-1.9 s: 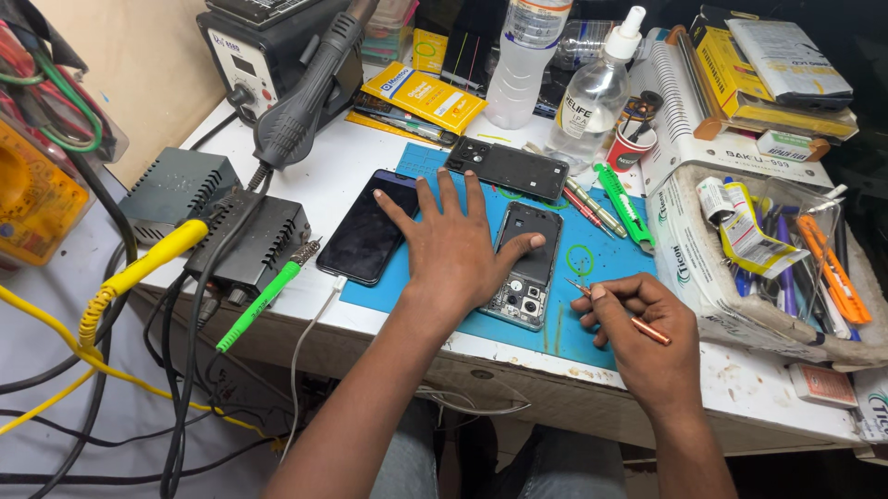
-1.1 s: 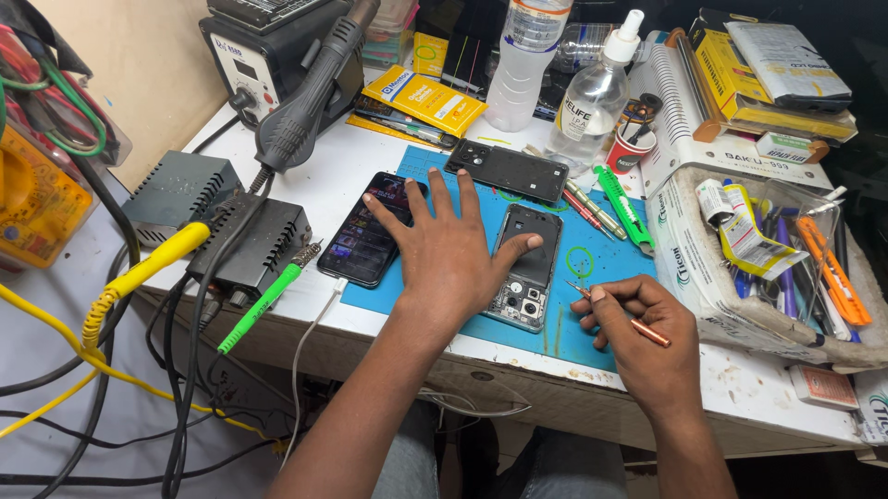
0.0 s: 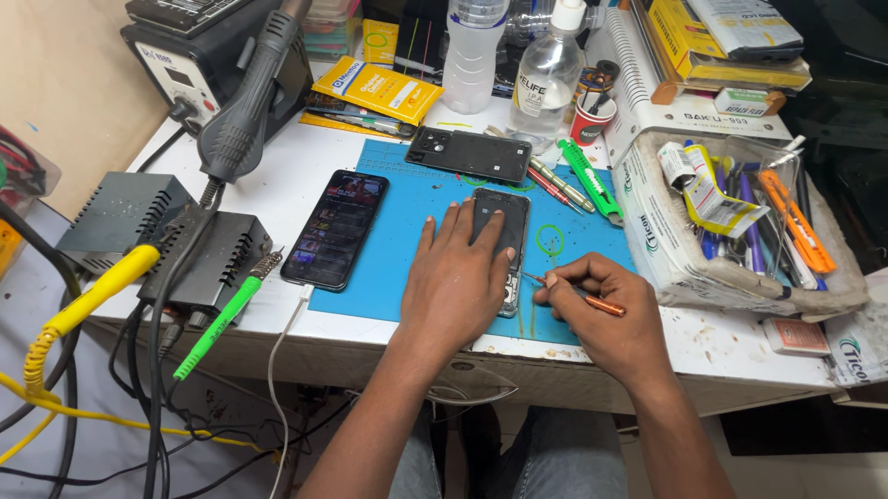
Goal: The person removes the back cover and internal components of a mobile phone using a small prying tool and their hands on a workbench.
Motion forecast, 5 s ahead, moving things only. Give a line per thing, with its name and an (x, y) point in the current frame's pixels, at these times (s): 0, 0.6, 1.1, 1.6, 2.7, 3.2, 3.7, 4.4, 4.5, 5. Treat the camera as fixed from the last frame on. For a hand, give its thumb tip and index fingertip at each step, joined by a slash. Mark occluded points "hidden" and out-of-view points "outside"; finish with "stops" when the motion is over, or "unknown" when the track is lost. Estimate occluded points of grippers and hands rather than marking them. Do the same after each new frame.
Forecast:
opened phone with exposed internals: (497, 251) (497, 250) (497, 245) (494, 253) (492, 283) (490, 281) (492, 279) stops
copper-handled prying tool: (577, 294) (573, 285) (584, 270) (579, 278) (557, 309) (557, 308) (558, 306) (561, 302) stops
left hand: (507, 252)/(494, 211) (508, 253)/(494, 212) (505, 256)/(502, 211) (508, 291)/(470, 203) (490, 312)/(481, 235) stops
right hand: (551, 285)/(549, 282) (552, 273)/(547, 276) (557, 266)/(552, 257) (549, 274)/(545, 261) (528, 307)/(528, 301) (528, 303)/(527, 298) (531, 301)/(529, 298) (534, 297)/(532, 292) stops

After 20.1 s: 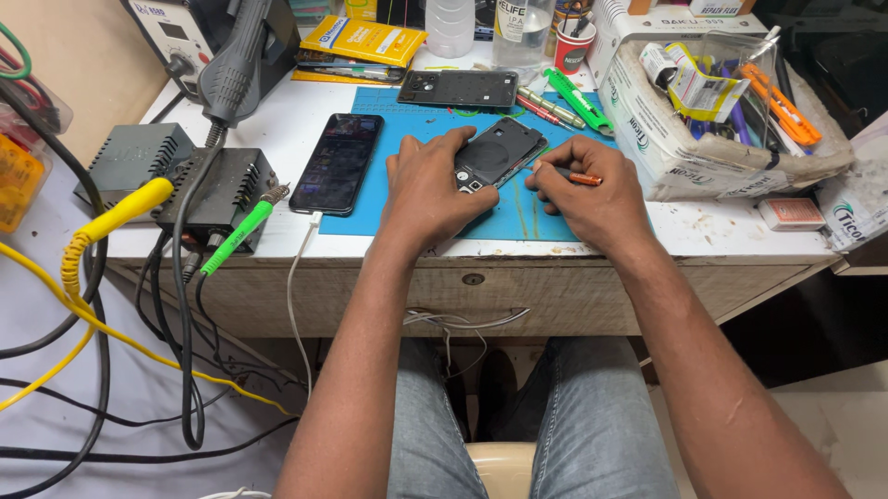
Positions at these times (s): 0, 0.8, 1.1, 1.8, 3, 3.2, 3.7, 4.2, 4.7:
copper-handled prying tool: (563, 172) (571, 164) (552, 175) (601, 172) (568, 178) stops
left hand: (489, 200)/(469, 132) (489, 199)/(468, 132) (491, 198)/(469, 132) (489, 201)/(463, 131) (503, 161)/(470, 141) stops
right hand: (538, 165)/(542, 171) (542, 158)/(539, 155) (525, 174)/(529, 161) (577, 170)/(586, 162) (544, 172)/(545, 179) stops

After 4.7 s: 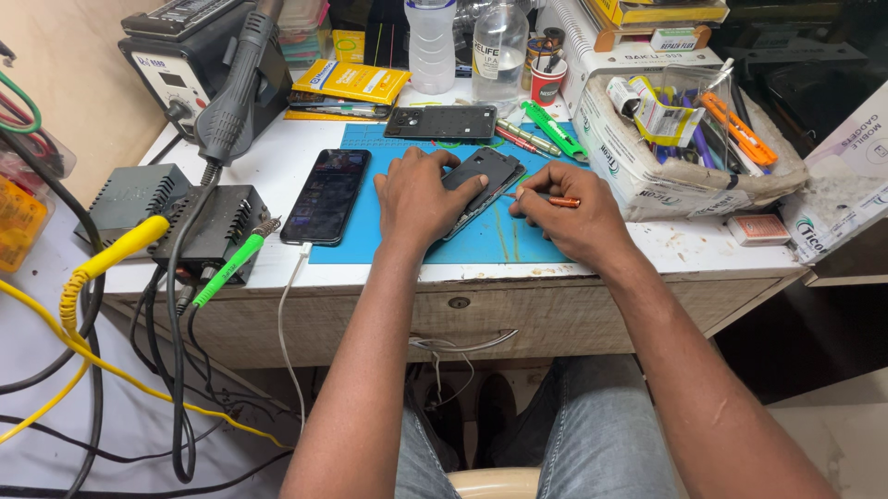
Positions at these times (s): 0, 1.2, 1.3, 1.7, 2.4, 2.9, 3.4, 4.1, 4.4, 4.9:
copper-handled prying tool: (544, 198) (545, 197) (545, 195) (546, 198) (546, 196) (546, 196) (538, 201) (541, 197) (535, 205) (527, 213)
right hand: (523, 193)/(524, 197) (523, 190)/(526, 196) (523, 190)/(526, 195) (524, 191)/(526, 195) (524, 190)/(525, 196) (522, 191)/(525, 195) (516, 203)/(520, 198) (516, 200)/(521, 196) (511, 209)/(509, 203) (503, 221)/(499, 214)

